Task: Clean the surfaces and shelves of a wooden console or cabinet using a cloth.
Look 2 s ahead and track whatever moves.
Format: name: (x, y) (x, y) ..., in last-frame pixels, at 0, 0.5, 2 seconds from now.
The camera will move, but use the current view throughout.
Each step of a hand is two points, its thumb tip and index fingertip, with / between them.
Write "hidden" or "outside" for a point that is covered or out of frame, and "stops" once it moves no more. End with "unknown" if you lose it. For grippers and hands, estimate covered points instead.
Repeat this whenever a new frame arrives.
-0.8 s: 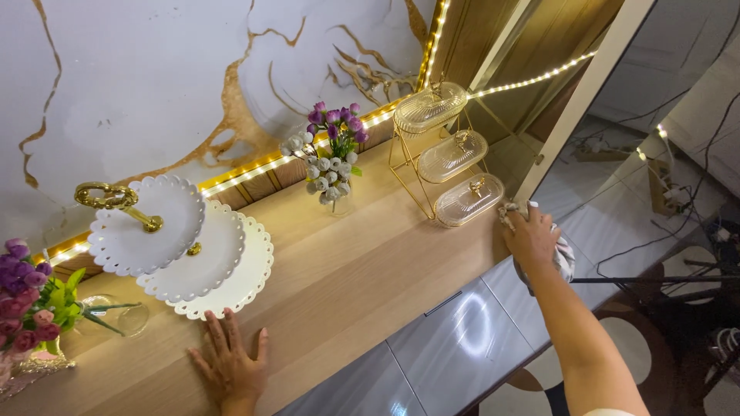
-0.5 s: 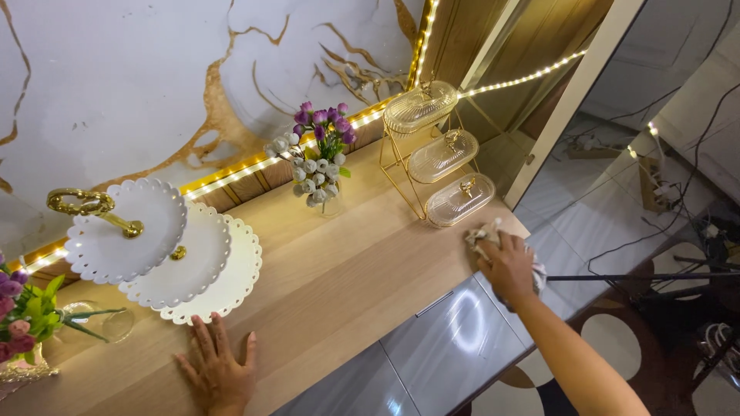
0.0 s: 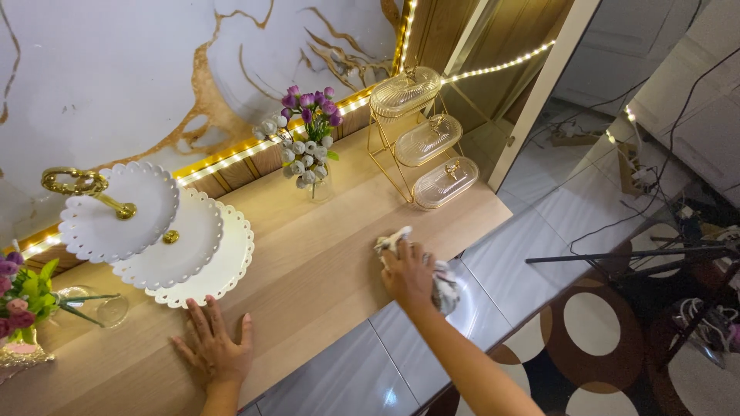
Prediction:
grey and white cloth: (423, 275) (414, 250) (365, 239)
right hand: (384, 270)/(385, 254) (370, 252)/(370, 237) (330, 262)/(325, 247)

